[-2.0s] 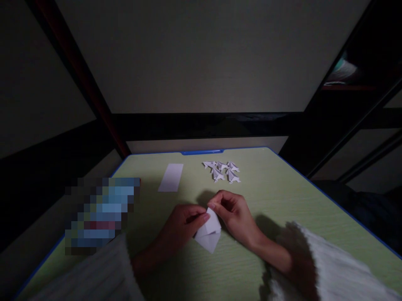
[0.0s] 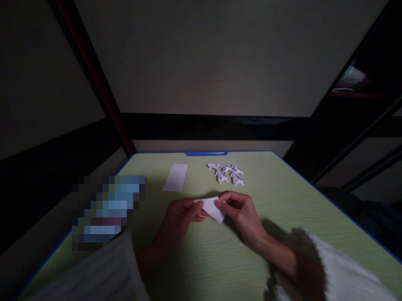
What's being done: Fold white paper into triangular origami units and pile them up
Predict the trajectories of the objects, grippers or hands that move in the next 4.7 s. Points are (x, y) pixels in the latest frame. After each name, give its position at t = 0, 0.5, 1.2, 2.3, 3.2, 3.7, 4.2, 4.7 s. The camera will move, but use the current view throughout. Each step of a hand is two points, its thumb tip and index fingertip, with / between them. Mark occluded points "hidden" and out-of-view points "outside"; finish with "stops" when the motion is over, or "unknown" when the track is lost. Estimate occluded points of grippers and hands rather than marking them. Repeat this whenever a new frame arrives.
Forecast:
creased white paper sheet: (210, 208) (212, 209) (213, 212) (213, 216) (213, 227) (213, 228) (214, 223) (214, 218)
left hand: (205, 202)/(209, 211) (204, 202)/(208, 211) (204, 202)/(205, 212) (203, 202)/(205, 208) (210, 211)/(209, 224) (207, 201)/(205, 217) (210, 212)/(207, 221) (212, 209)/(206, 228)
right hand: (215, 203)/(218, 206) (215, 204)/(220, 208) (214, 207)/(226, 204) (211, 211)/(213, 205) (209, 215)/(215, 221) (208, 213)/(219, 226) (212, 209)/(217, 222) (214, 206)/(221, 221)

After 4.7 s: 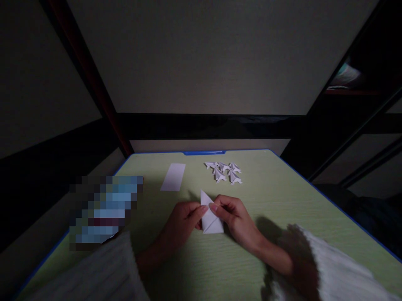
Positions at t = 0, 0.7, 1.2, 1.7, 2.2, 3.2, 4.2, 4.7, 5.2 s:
creased white paper sheet: (210, 217) (213, 210) (213, 204) (209, 223) (217, 216) (199, 211) (196, 205) (195, 223) (198, 206)
left hand: (208, 207)/(203, 226) (210, 211)/(209, 228) (206, 208)/(205, 214) (205, 212)/(203, 222) (206, 212)/(206, 220) (195, 201)/(196, 206) (187, 193)/(186, 199) (198, 204)/(197, 208) (201, 209)/(202, 204)
right hand: (210, 204)/(217, 219) (215, 199)/(221, 211) (217, 196)/(222, 208) (208, 208)/(212, 218) (217, 200)/(222, 210) (209, 207)/(209, 214) (215, 201)/(210, 194) (202, 230)/(193, 227) (207, 208)/(207, 217)

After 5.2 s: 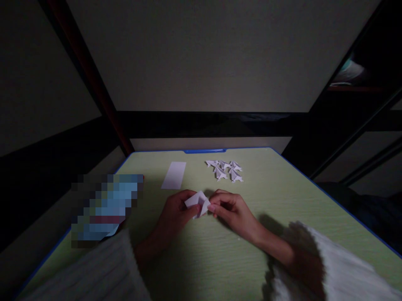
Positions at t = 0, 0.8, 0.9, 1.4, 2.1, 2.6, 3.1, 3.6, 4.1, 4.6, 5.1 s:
creased white paper sheet: (199, 204) (204, 208) (204, 209) (205, 217) (203, 213) (204, 212) (202, 210) (203, 208) (206, 210) (214, 224) (213, 221)
left hand: (201, 207)/(202, 202) (209, 214)/(209, 206) (208, 208)/(209, 208) (207, 208)/(205, 218) (203, 203)/(198, 215) (204, 204)/(200, 214) (201, 200)/(195, 210) (200, 199)/(196, 209) (204, 201)/(199, 212) (212, 215)/(206, 226) (212, 213)/(207, 223)
right hand: (208, 206)/(209, 214) (209, 205)/(213, 207) (208, 206)/(214, 209) (210, 210)/(215, 214) (207, 208)/(211, 204) (209, 204)/(215, 210) (206, 204)/(213, 220) (208, 201)/(216, 216) (210, 205)/(219, 218) (213, 207)/(218, 220) (212, 202)/(216, 216)

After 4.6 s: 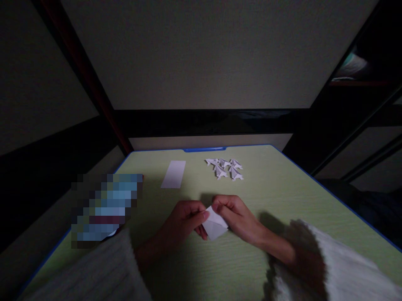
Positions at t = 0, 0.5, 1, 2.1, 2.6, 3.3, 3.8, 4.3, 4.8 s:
creased white paper sheet: (214, 223) (213, 221) (216, 221) (211, 212) (208, 205) (209, 204) stops
left hand: (212, 214)/(207, 226) (211, 212)/(207, 223) (213, 213)/(208, 226) (208, 204)/(205, 217) (204, 201)/(201, 213) (194, 188)/(199, 207) (203, 200)/(200, 209) (202, 199)/(199, 209) (202, 204)/(201, 206)
right hand: (213, 207)/(218, 219) (212, 201)/(216, 215) (213, 204)/(221, 216) (212, 197)/(218, 216) (215, 194)/(225, 209) (215, 194)/(223, 210) (215, 191)/(222, 207) (212, 195)/(216, 196) (214, 196)/(215, 194)

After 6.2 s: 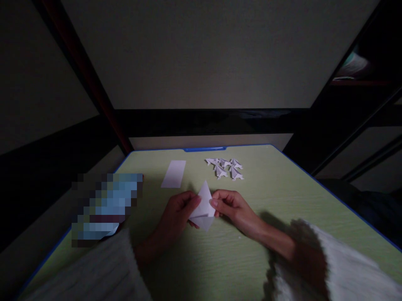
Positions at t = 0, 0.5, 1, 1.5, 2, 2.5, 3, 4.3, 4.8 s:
creased white paper sheet: (203, 207) (198, 204) (202, 205) (197, 195) (202, 189) (199, 188) (203, 196) (204, 197) (195, 190)
left hand: (203, 197)/(199, 209) (199, 196)/(191, 197) (207, 205)/(203, 194) (193, 191)/(192, 199) (200, 197)/(201, 206) (197, 194)/(195, 206) (198, 195)/(194, 212) (201, 198)/(200, 212) (188, 189)/(188, 199)
right hand: (210, 201)/(213, 211) (207, 211)/(209, 211) (209, 209)/(212, 211) (209, 203)/(212, 205) (214, 195)/(215, 195) (206, 208)/(224, 204) (204, 212)/(213, 220) (207, 205)/(215, 218) (211, 196)/(213, 213)

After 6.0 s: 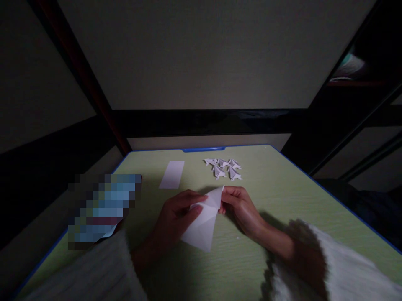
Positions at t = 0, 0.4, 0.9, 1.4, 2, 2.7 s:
creased white paper sheet: (202, 221) (200, 220) (202, 228) (210, 230) (199, 223) (202, 228)
left hand: (202, 207)/(209, 201) (201, 204)/(200, 194) (202, 206)/(204, 208) (199, 206)/(208, 204) (196, 204)/(203, 199) (199, 210)/(203, 197)
right hand: (217, 195)/(219, 206) (211, 200)/(214, 206) (205, 206)/(208, 210) (205, 203)/(218, 212) (212, 204)/(209, 204) (209, 204)/(213, 211)

